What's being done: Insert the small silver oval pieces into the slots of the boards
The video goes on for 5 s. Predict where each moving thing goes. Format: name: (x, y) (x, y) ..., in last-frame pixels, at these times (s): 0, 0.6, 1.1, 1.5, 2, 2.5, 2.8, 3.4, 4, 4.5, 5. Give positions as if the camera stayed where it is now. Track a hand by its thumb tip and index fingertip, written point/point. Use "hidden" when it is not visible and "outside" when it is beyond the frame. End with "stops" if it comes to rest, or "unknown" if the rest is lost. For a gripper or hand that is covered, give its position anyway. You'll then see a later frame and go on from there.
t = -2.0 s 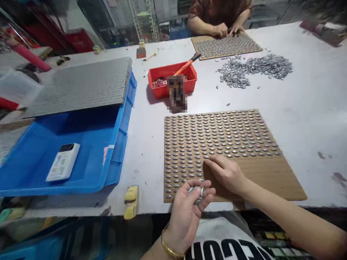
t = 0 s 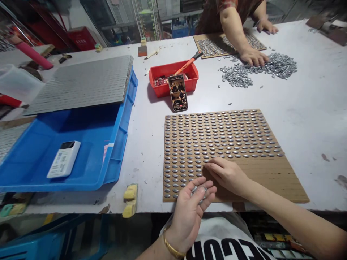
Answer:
handful of silver oval pieces: (200, 193) (201, 193) (198, 195) (199, 197) (200, 198) (194, 194) (198, 198) (200, 200) (202, 205) (179, 194) (196, 206)
left hand: (204, 186)/(204, 180) (200, 182)/(202, 180) (199, 187)/(203, 182) (200, 188)/(201, 187) (201, 185)/(202, 188) (203, 185)/(203, 191) (195, 187)/(198, 179) (199, 188)/(204, 187) (204, 189)/(205, 187) (181, 186)/(182, 178) (196, 193)/(196, 197)
right hand: (211, 169)/(205, 169) (211, 184)/(203, 178) (223, 178)/(214, 172) (214, 178)/(205, 173) (215, 176)/(206, 173) (215, 199)/(206, 197) (218, 182)/(209, 181) (216, 180)/(207, 177) (213, 196)/(202, 187) (220, 186)/(212, 184) (215, 183)/(208, 184)

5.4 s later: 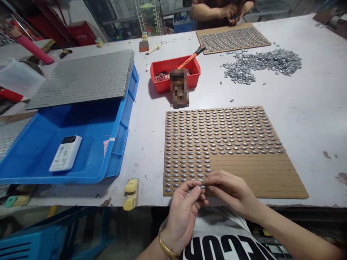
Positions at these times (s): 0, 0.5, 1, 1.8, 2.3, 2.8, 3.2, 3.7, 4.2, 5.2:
handful of silver oval pieces: (189, 193) (192, 194) (182, 192) (194, 197) (201, 205) (202, 206) (195, 201) (172, 195) (182, 209) (194, 203)
left hand: (201, 187)/(200, 185) (203, 189)/(201, 189) (185, 186)/(184, 178) (195, 186)/(198, 183) (199, 186)/(206, 180) (204, 193)/(208, 183) (207, 194)/(205, 197) (171, 185)/(175, 177) (186, 191)/(188, 189) (205, 198)/(204, 197)
right hand: (214, 188)/(206, 186) (214, 198)/(205, 198) (219, 187)/(210, 185) (215, 190)/(208, 185) (208, 196)/(199, 192) (213, 195)/(206, 196) (218, 201)/(208, 201) (226, 193)/(217, 192) (220, 189)/(212, 188) (217, 204)/(207, 197)

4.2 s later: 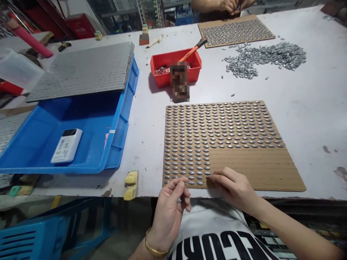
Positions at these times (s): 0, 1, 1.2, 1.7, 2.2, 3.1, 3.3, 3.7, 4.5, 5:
handful of silver oval pieces: (179, 199) (192, 193) (192, 194) (163, 182) (177, 183) (201, 183) (204, 179) (191, 166) (205, 172) (211, 175)
left hand: (184, 182)/(186, 180) (203, 188)/(202, 187) (205, 188)/(204, 190) (167, 178)/(168, 167) (188, 187)/(188, 183) (220, 181)/(216, 180) (217, 174)/(213, 171) (195, 165)/(194, 156) (198, 160)/(210, 154) (210, 164)/(217, 160)
right hand: (218, 181)/(210, 180) (214, 194)/(204, 187) (216, 201)/(205, 195) (226, 189)/(216, 187) (216, 189)/(207, 186) (223, 181)/(219, 183) (228, 176)/(222, 178) (224, 155)/(215, 154) (217, 170)/(207, 162) (222, 176)/(210, 170)

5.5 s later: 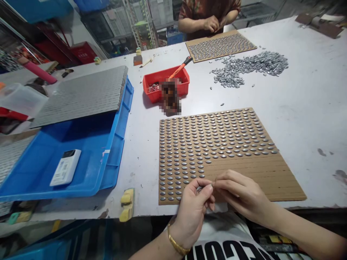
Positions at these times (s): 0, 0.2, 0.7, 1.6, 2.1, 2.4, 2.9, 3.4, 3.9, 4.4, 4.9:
handful of silver oval pieces: (199, 189) (195, 188) hidden hidden (197, 194) (198, 195) (194, 194) (189, 193) (191, 190) hidden hidden
left hand: (211, 185)/(211, 186) (192, 177)/(198, 172) (200, 184)/(203, 189) (210, 185)/(211, 184) (201, 194)/(199, 185) (197, 186)/(197, 183) (190, 175)/(200, 173) (192, 183)/(189, 176) (188, 181)/(190, 177) (190, 176)/(201, 173) (186, 183)/(194, 175)
right hand: (223, 190)/(213, 189) (228, 176)/(220, 175) (217, 171)/(209, 168) (218, 190)/(208, 185) (219, 177)/(209, 173) (216, 177)/(208, 173) (207, 195)/(201, 195) (220, 177)/(211, 177) (218, 181)/(209, 179) (208, 201)/(200, 197) (221, 192)/(213, 189)

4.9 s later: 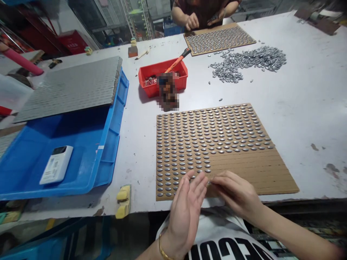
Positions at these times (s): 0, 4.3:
left hand: (184, 179)/(192, 171) (192, 100)/(196, 102)
right hand: (218, 187)/(211, 184) (249, 26)/(237, 46)

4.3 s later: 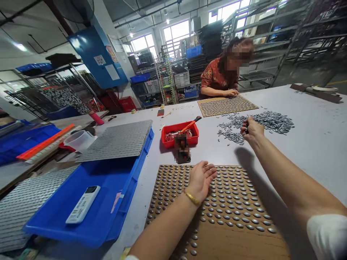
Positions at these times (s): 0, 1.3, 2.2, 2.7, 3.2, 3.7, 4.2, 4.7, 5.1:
large handful of silver oval pieces: (246, 126) (182, 223) (179, 245) (174, 256) (180, 259) outside outside outside outside
left hand: (204, 162)/(208, 163) (177, 206)/(179, 205) (181, 219)/(186, 219) (176, 229)/(180, 227) (189, 239)/(187, 240) outside outside outside outside
right hand: (246, 112)/(240, 122) (169, 199)/(165, 197) (191, 150)/(188, 144) (185, 155)/(181, 149) (192, 240)/(189, 237) outside outside outside outside

